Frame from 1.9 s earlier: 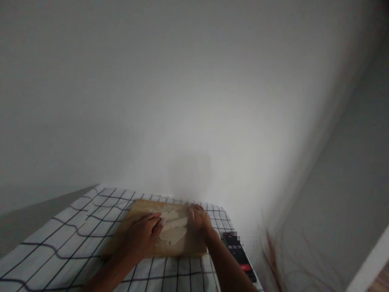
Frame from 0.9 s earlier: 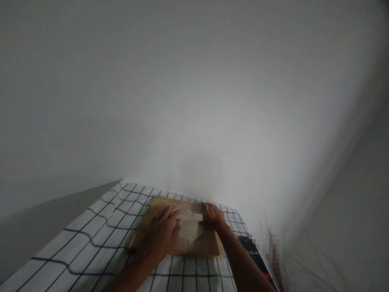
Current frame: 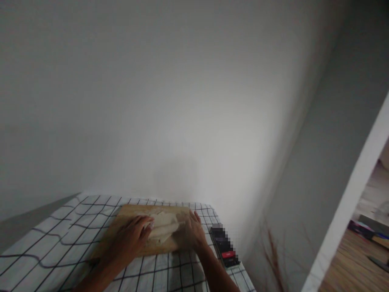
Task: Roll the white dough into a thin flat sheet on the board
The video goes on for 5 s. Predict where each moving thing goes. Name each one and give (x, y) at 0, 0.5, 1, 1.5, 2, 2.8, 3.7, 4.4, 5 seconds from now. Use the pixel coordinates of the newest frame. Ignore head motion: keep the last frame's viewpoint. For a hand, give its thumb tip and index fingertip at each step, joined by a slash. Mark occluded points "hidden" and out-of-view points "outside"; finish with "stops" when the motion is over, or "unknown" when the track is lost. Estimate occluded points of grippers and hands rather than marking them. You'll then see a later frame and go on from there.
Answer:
wooden rolling pin: (164, 230) (163, 225) (160, 223) (161, 222) (161, 222) (161, 225) (163, 218) (166, 216) (165, 220)
left hand: (151, 224)/(154, 221) (147, 224)/(152, 218) (149, 224)/(152, 217) (149, 223)/(152, 216) (148, 223)/(152, 217) (146, 226)/(152, 218) (151, 213)/(154, 210) (161, 208)/(164, 208) (150, 218)/(156, 215)
right hand: (187, 224)/(182, 219) (184, 215)/(182, 210) (182, 209)/(180, 209) (182, 209)/(180, 209) (180, 210)/(178, 207) (180, 220)/(175, 219) (181, 219)/(180, 216) (183, 218)/(180, 214) (183, 219)/(179, 219)

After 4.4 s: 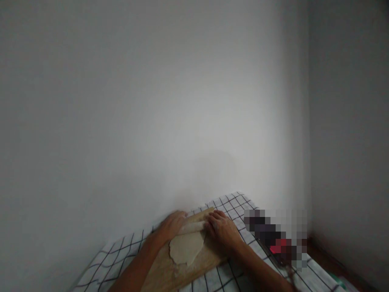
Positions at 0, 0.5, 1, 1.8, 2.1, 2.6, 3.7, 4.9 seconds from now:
wooden rolling pin: (191, 228) (191, 233) (189, 245) (190, 240) (192, 233) (196, 228) (189, 246) (199, 226)
left hand: (184, 221)/(189, 218) (175, 237)/(182, 230) (173, 264)/(182, 242) (179, 243)/(184, 228) (181, 231)/(187, 225) (186, 218)/(192, 213) (174, 269)/(181, 243) (193, 214)/(195, 214)
right hand: (207, 223)/(204, 220) (206, 226)/(204, 227) (205, 229)/(210, 233) (204, 223)/(206, 228) (204, 222)/(205, 225) (209, 217)/(209, 223) (207, 229)/(212, 237) (211, 220)/(214, 226)

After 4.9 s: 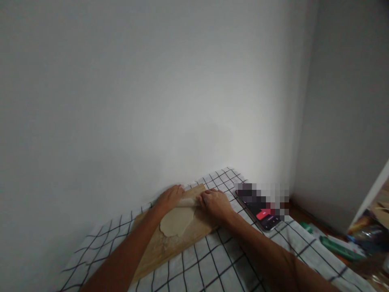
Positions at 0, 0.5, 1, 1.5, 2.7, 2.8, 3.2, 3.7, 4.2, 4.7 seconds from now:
wooden rolling pin: (188, 203) (186, 205) (180, 218) (180, 223) (195, 194) (195, 198) (186, 208) (181, 223) (181, 218) (181, 218)
left hand: (182, 192)/(184, 192) (177, 199)/(182, 194) (165, 243)/(176, 226) unknown
right hand: (199, 198)/(203, 202) (197, 200)/(201, 204) (196, 203)/(202, 208) (196, 205)/(202, 211) (204, 194)/(204, 192) (205, 193)/(206, 194) (200, 201)/(200, 204) (196, 208)/(199, 214) (197, 205)/(200, 210) (195, 212)/(198, 208)

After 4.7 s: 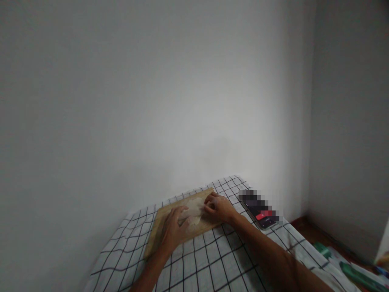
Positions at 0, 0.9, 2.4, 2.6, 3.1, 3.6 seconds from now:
right hand: (204, 207)/(206, 205) (200, 211)/(204, 211) (197, 216)/(201, 210) (198, 215)/(200, 211) stops

